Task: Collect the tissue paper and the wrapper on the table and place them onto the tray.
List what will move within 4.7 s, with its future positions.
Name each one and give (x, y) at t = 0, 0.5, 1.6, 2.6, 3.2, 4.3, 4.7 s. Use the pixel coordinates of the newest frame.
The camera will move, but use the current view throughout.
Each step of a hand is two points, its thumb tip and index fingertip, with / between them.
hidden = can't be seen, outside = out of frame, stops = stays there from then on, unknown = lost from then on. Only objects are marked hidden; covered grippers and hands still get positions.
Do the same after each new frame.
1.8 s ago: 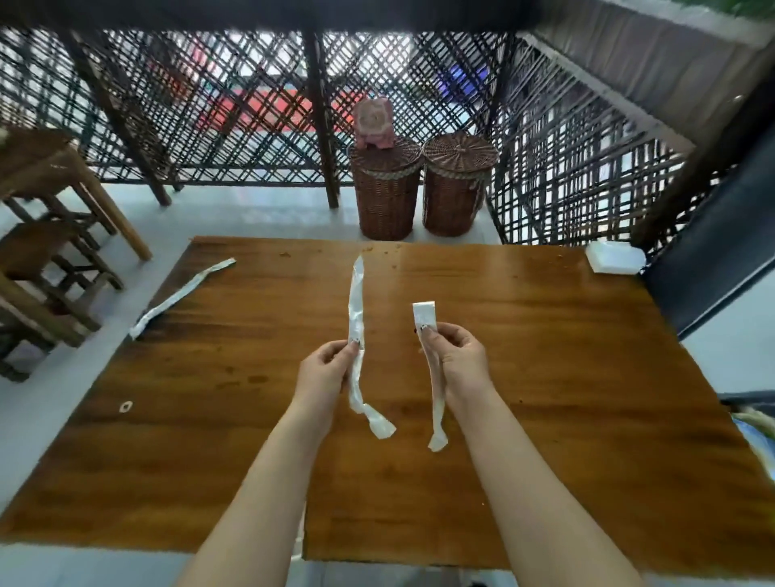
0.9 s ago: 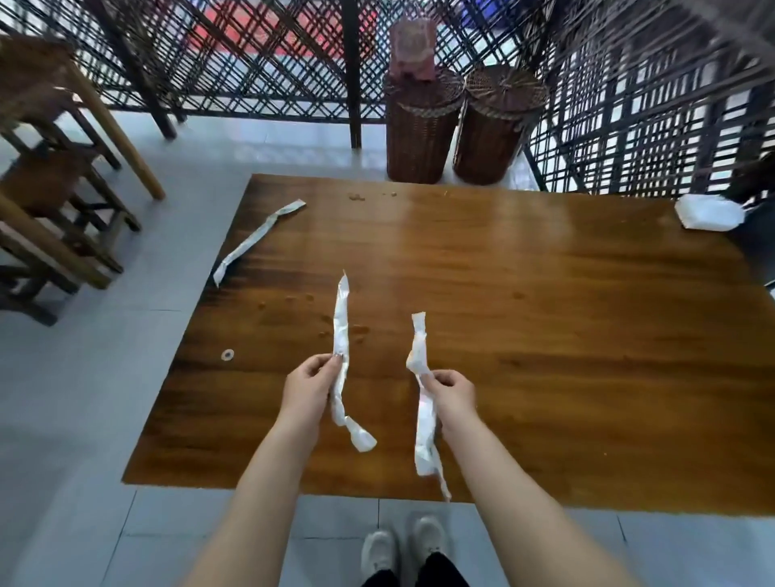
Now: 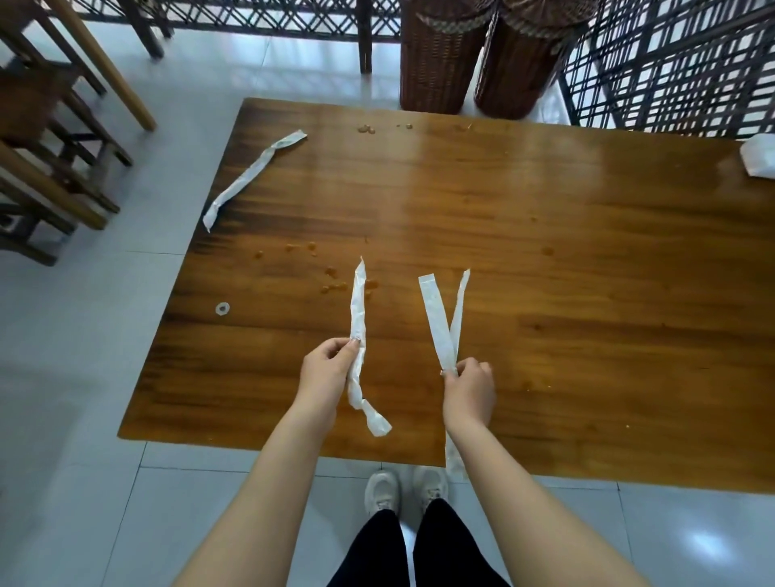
crumpled white plastic wrapper: (357, 346) (368, 351) (316, 256) (228, 159) (252, 177) (268, 144) (369, 195)
flat white plastic wrapper: (448, 364) (451, 366) (410, 270) (290, 169) (304, 189) (341, 196) (427, 275)
long white plastic wrapper: (454, 351) (446, 360) (424, 268) (286, 162) (305, 186) (336, 193) (424, 278)
twisted white plastic wrapper: (248, 176) (248, 176) (248, 176) (248, 176) (253, 172) (262, 150) (360, 197)
left hand: (356, 337)/(363, 340) (366, 342)/(372, 344) (310, 249)/(307, 246) (226, 157)/(229, 164) (249, 178)/(242, 178) (267, 133)/(270, 134) (371, 184)/(375, 180)
right hand: (452, 364)/(453, 370) (447, 354)/(449, 357) (404, 245)/(406, 239) (286, 151)/(294, 147) (299, 171)/(306, 172) (341, 173)/(347, 177) (445, 237)/(452, 242)

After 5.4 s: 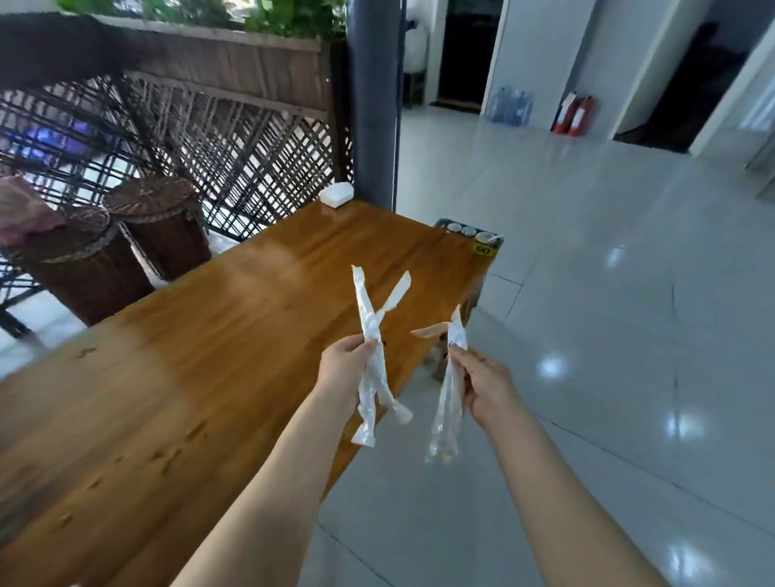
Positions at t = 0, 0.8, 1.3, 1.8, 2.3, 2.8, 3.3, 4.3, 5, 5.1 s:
crumpled white plastic wrapper: (373, 350) (538, 264) (572, 222) (572, 193) (526, 177) (490, 184) (480, 190) (452, 222) (445, 230) (444, 231)
flat white plastic wrapper: (453, 375) (593, 303) (619, 244) (605, 206) (554, 181) (514, 184) (496, 189) (467, 210) (447, 219) (443, 225)
long white plastic wrapper: (455, 378) (595, 305) (620, 245) (608, 206) (556, 181) (515, 184) (497, 188) (468, 210) (447, 219) (443, 225)
twisted white plastic wrapper: (369, 356) (533, 269) (568, 226) (569, 197) (524, 180) (490, 188) (482, 193) (455, 222) (445, 228) (443, 230)
left hand: (378, 338)/(377, 339) (543, 254)/(541, 257) (576, 214)/(575, 220) (573, 190)/(578, 190) (526, 171)/(526, 173) (489, 179)/(486, 181) (479, 186)/(476, 189) (452, 220)/(449, 222) (447, 228)/(442, 228) (447, 229)/(443, 228)
right hand: (447, 346)/(446, 352) (600, 274)/(597, 272) (622, 222)/(620, 220) (605, 188)/(604, 186) (553, 167)/(550, 168) (509, 176)/(504, 175) (491, 181)/(485, 184) (460, 206)/(457, 211) (448, 219)/(445, 224) (445, 223)/(442, 228)

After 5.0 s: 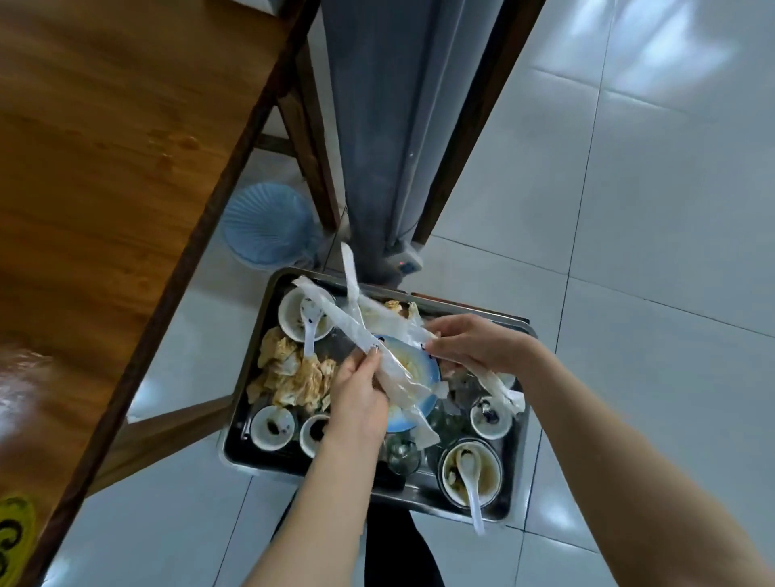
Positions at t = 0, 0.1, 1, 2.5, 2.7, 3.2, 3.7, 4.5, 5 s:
crumpled white plastic wrapper: (369, 349) (373, 345) (404, 346) (416, 334) (420, 336) (424, 320) (420, 317) (427, 319) (432, 322)
flat white plastic wrapper: (434, 344) (427, 337) (422, 320) (435, 322) (435, 322) hidden hidden hidden hidden
long white plastic wrapper: (434, 344) (427, 337) (422, 320) (435, 322) (435, 322) hidden hidden hidden hidden
twisted white plastic wrapper: (373, 345) (376, 340) (405, 345) (420, 336) (423, 337) (424, 320) (420, 317) (427, 319) (432, 322)
left hand: (380, 352)/(381, 337) (390, 353)/(389, 340) (419, 352)/(413, 342) (428, 339)/(422, 337) (417, 331)/(414, 332) (401, 320)/(398, 328) (398, 316)/(397, 329) (410, 308)/(412, 292) (385, 329)/(398, 311)
right hand: (422, 346)/(410, 341) (426, 340)/(415, 335) (446, 324)/(449, 323) (463, 365)/(472, 359) (475, 363)/(478, 360) (480, 330)/(489, 331) (478, 327)/(487, 325) (481, 332)/(493, 330) (495, 330)/(496, 330)

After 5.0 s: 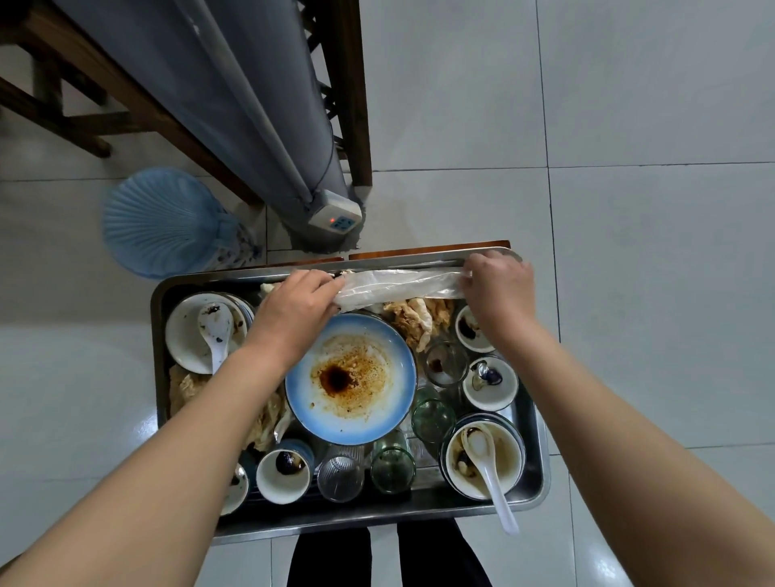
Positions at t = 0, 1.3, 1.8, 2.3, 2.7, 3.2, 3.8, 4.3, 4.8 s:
left hand: (325, 315)/(333, 287) (289, 329)/(312, 296) (298, 310)/(319, 286) (296, 316)/(316, 297) (310, 309)/(322, 295) (330, 290)/(338, 269) (327, 295)/(331, 281) (349, 302)/(346, 266) (355, 301)/(345, 279)
right hand: (467, 270)/(469, 269) (448, 283)/(464, 288) (466, 271)/(479, 282) (459, 280)/(473, 287) (447, 285)/(456, 271) (436, 293)/(441, 292) (442, 285)/(448, 279) (429, 286)/(439, 272) (429, 293)/(440, 284)

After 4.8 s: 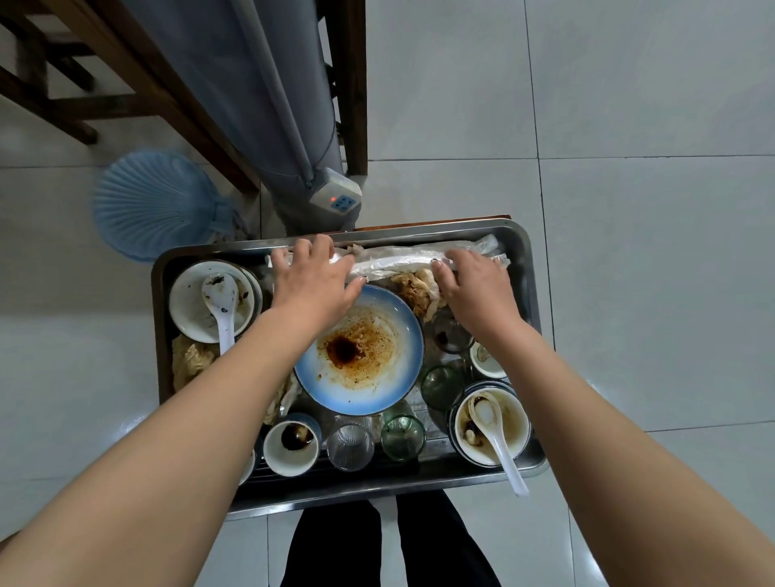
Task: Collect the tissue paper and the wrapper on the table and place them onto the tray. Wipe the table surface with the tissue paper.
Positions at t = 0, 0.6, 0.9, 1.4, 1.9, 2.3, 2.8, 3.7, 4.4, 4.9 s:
left hand: (362, 271)/(350, 251) (332, 259)/(323, 232) (312, 243)/(297, 208) (65, 194)/(30, 43) unknown
right hand: (436, 261)/(444, 255) (427, 249)/(440, 227) (406, 236)/(430, 208) (362, 162)/(448, 104) unknown

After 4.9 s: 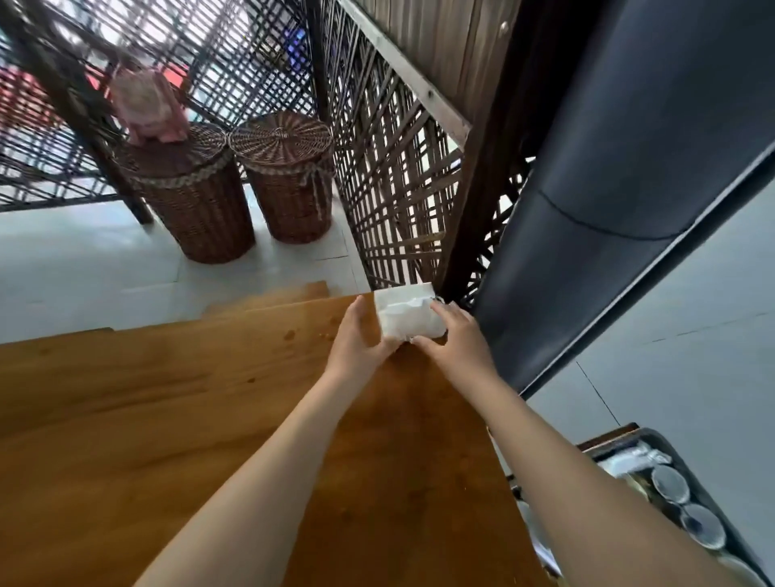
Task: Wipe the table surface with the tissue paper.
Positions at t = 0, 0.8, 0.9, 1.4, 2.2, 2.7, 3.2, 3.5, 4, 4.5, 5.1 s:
white tissue sheet: hidden hidden hidden (415, 300) (419, 270) (424, 279) (430, 277) (429, 299) (374, 377) (417, 366) (387, 374)
left hand: (402, 333)/(363, 294) (401, 335)/(391, 289) (400, 335)/(390, 290) (406, 317)/(394, 281) (416, 324)/(392, 286) (427, 325)/(394, 283) (424, 321)/(409, 288) (396, 352)/(367, 302) (324, 388)/(314, 360) (319, 418)/(315, 394) (317, 403)/(315, 381)
right hand: (413, 333)/(432, 294) (413, 328)/(410, 298) (417, 323)/(411, 302) (423, 287)/(422, 287) (434, 243)/(429, 253) (437, 252)/(431, 254) (446, 235)/(441, 247) (437, 260)/(431, 276) (367, 369)/(363, 366) (385, 380)/(407, 358) (387, 361)/(384, 374)

